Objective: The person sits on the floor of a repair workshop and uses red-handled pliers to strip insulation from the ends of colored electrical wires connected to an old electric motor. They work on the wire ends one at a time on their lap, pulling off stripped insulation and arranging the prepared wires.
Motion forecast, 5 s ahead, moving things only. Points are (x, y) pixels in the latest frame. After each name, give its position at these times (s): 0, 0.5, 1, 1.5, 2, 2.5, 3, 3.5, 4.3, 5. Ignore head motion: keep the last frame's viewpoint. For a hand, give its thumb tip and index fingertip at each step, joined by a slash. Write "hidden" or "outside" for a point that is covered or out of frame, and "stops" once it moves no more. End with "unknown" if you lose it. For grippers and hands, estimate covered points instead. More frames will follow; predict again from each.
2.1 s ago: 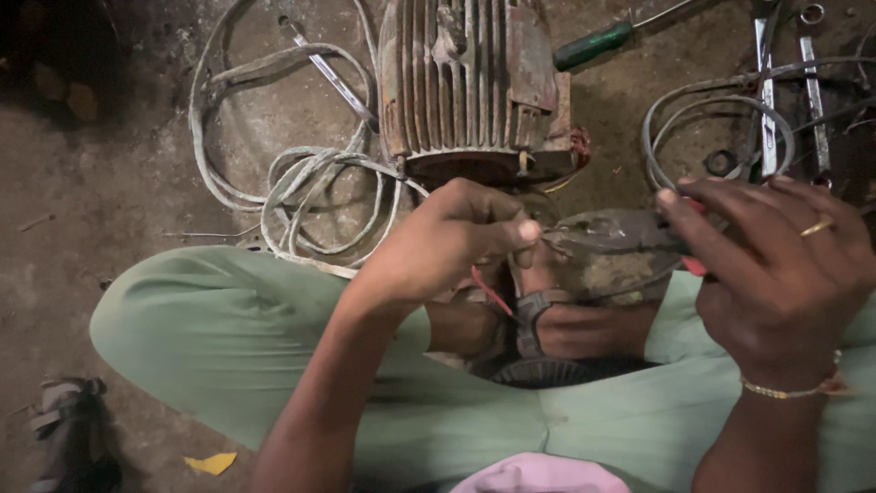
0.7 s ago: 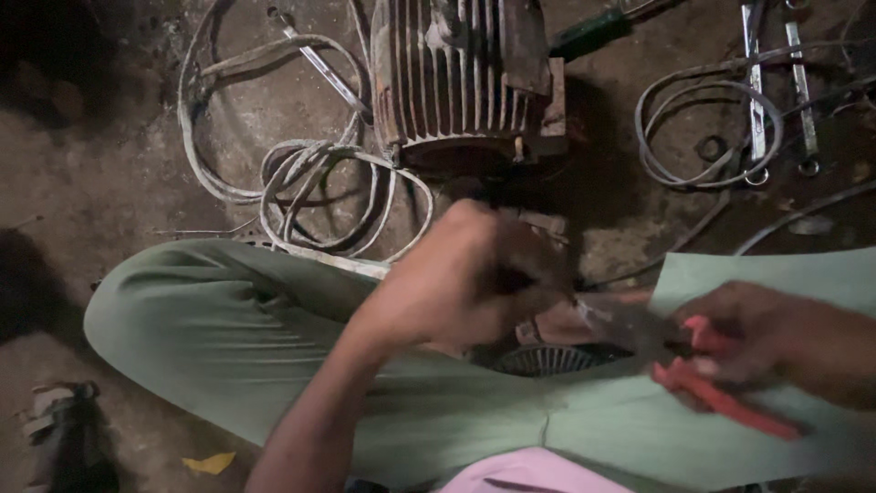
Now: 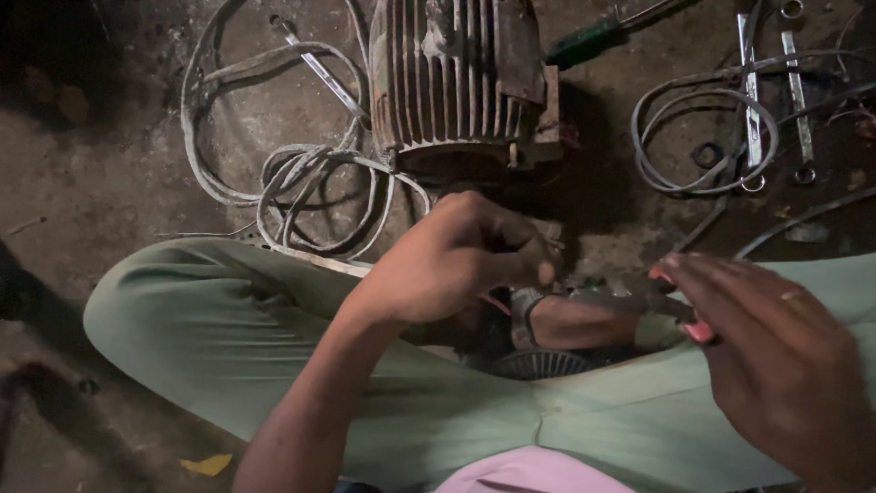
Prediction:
red-handled pliers: (657, 301) (664, 297) (627, 321) (599, 165) (622, 164) (643, 164) (658, 201) (681, 177) (692, 178) (590, 195)
white cable with colored wire ends: (312, 257) (309, 259) (303, 259) (325, 250) (337, 246) (353, 250) (356, 255) (354, 251) (339, 257) (330, 252)
left hand: (540, 274)/(543, 275) (536, 273)/(541, 279) (538, 273)/(539, 256) (515, 192)/(521, 187) (459, 212)/(479, 267) (546, 232)/(539, 238) (555, 251)/(570, 217) (584, 238)/(581, 228) (561, 192)/(557, 203) (534, 183)/(550, 201)
right hand: (699, 326)/(675, 262) (724, 325)/(680, 256) (651, 355)/(632, 330) (590, 244)/(577, 229) (589, 221)/(591, 171) (590, 218)/(609, 178) (601, 227)/(639, 184) (619, 212)/(644, 175) (670, 231)/(652, 171) (580, 235)/(572, 210)

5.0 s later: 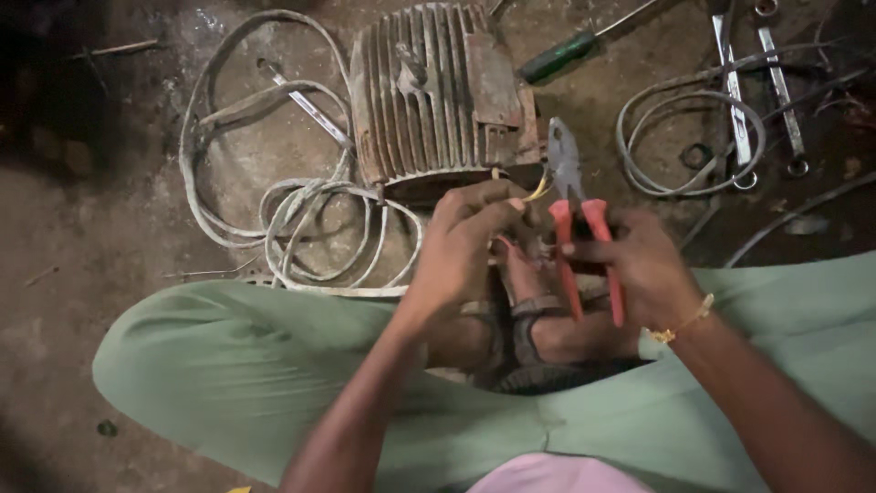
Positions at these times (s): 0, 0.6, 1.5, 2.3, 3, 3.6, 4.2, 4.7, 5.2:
red-handled pliers: (578, 208) (569, 228) (563, 236) (567, 230) (572, 227) (567, 243) (549, 226) (565, 235) (593, 240)
left hand: (515, 206)/(534, 222) (499, 209)/(508, 189) (508, 204)/(510, 194) (501, 203)/(513, 181) (515, 201)/(517, 201) (507, 263)/(517, 214) (502, 193)/(499, 184) (523, 217)/(534, 236) (548, 238)/(559, 268)
right hand: (572, 249)/(562, 224) (585, 284)/(578, 243) (584, 292)/(568, 244) (559, 270)/(566, 249) (565, 275)/(562, 255) (563, 289)/(566, 288) (537, 264)/(548, 255) (541, 269)/(541, 241) (550, 262)/(546, 232)

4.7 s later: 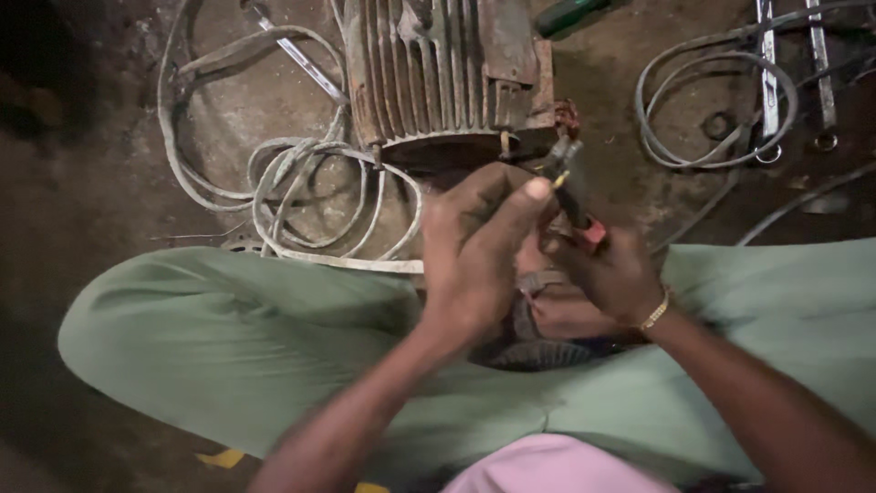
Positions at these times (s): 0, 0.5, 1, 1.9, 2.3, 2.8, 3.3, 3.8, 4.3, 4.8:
red-handled pliers: (575, 208) (605, 214) (610, 219) (614, 232) (606, 235) (597, 221) (596, 219) (606, 221) (605, 225) (607, 229)
left hand: (535, 187)/(545, 210) (562, 213)/(572, 246) (576, 225)/(591, 263) (543, 232)/(538, 231) (575, 276)/(541, 243) (542, 233)/(546, 212) (579, 243)/(576, 266) (566, 218)/(570, 258) (563, 212)/(568, 228) (557, 210)/(567, 229)
right hand: (547, 243)/(548, 214) (557, 236)/(555, 204) (563, 226)/(570, 212) (582, 269)/(572, 245) (591, 282)/(588, 272) (575, 258)/(565, 226) (545, 241)/(542, 208) (559, 243)/(557, 217) (602, 271)/(572, 261) (593, 277)/(579, 261)

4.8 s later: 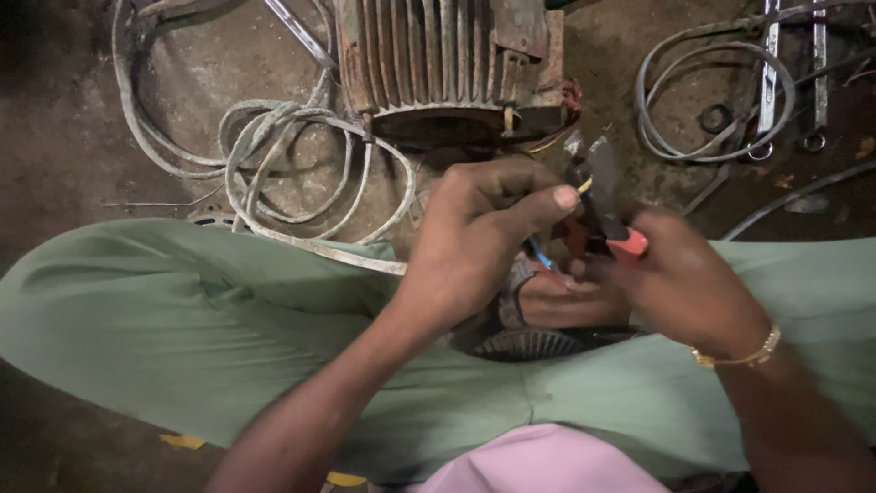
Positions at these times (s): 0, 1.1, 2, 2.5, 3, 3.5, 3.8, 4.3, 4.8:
left hand: (567, 197)/(575, 218) (574, 197)/(576, 200) (579, 244)/(565, 224) (582, 242)/(561, 212) (583, 251)/(564, 211) (563, 240)/(562, 211) (562, 265)/(570, 211) (599, 259)/(591, 250) (612, 256)/(610, 273)
right hand: (589, 268)/(575, 250) (599, 260)/(584, 249) (579, 250)/(561, 219) (594, 246)/(584, 211) (583, 250)/(568, 211) (569, 245)/(571, 205) (573, 223)/(560, 202) (554, 216)/(555, 198) (551, 249)/(564, 214)

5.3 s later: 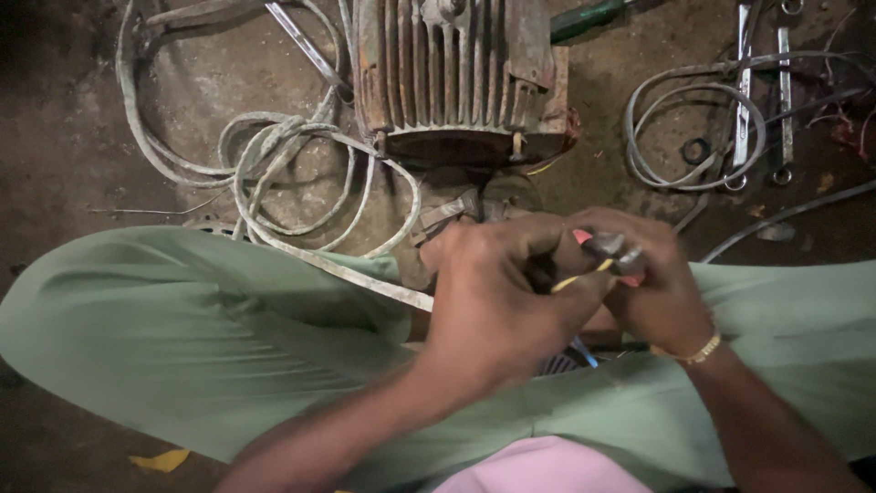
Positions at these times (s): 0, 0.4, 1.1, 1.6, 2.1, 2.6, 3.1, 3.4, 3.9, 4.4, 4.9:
red-handled pliers: (610, 255) (607, 254) (567, 244) (561, 215) (586, 224) (588, 221) (596, 220) (599, 224) (604, 220) (626, 249) (617, 244)
left hand: (596, 276)/(575, 283) (573, 275)/(571, 272) (621, 307)/(559, 240) (539, 232)/(548, 210) (582, 245)/(578, 231) (577, 229)/(571, 252) (595, 242)/(592, 269) (599, 246)/(598, 272) (591, 231)/(594, 257) (603, 263)/(598, 271) (582, 250)/(574, 247)
right hand: (570, 269)/(567, 234) (578, 276)/(583, 239) (577, 269)/(577, 250) (556, 242)/(557, 221) (549, 231)/(550, 207) (560, 229)/(557, 215) (534, 265)/(553, 208) (571, 212)/(560, 201) (543, 243)/(551, 213) (578, 281)/(568, 231) (587, 274)/(578, 239)

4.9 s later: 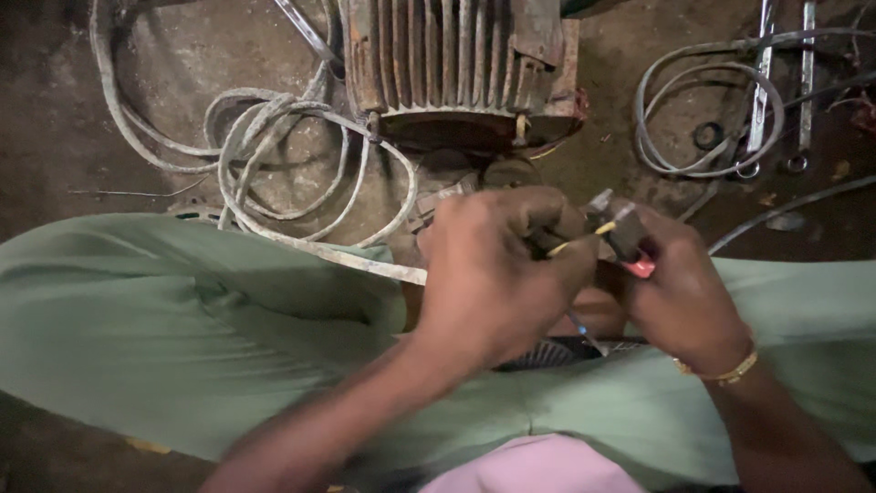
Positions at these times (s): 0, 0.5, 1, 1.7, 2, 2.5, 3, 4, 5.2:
red-handled pliers: (624, 237) (612, 230) (610, 221) (619, 208) (611, 211) (622, 227) (620, 214) (622, 209) (608, 206)
left hand: (589, 247)/(580, 242) (588, 244)/(574, 233) (592, 286)/(580, 231) (606, 231)/(598, 229) (578, 240)/(585, 205) (624, 271)/(605, 282) (614, 258)/(596, 262) (588, 232)/(593, 200) (616, 224)/(575, 183)
right hand: (591, 267)/(583, 231) (596, 249)/(597, 234) (572, 234)/(569, 206) (583, 222)/(581, 199) (575, 215)/(570, 193) (573, 197)/(580, 184) (565, 194)/(580, 180) (588, 227)/(577, 191) (626, 229)/(611, 181)

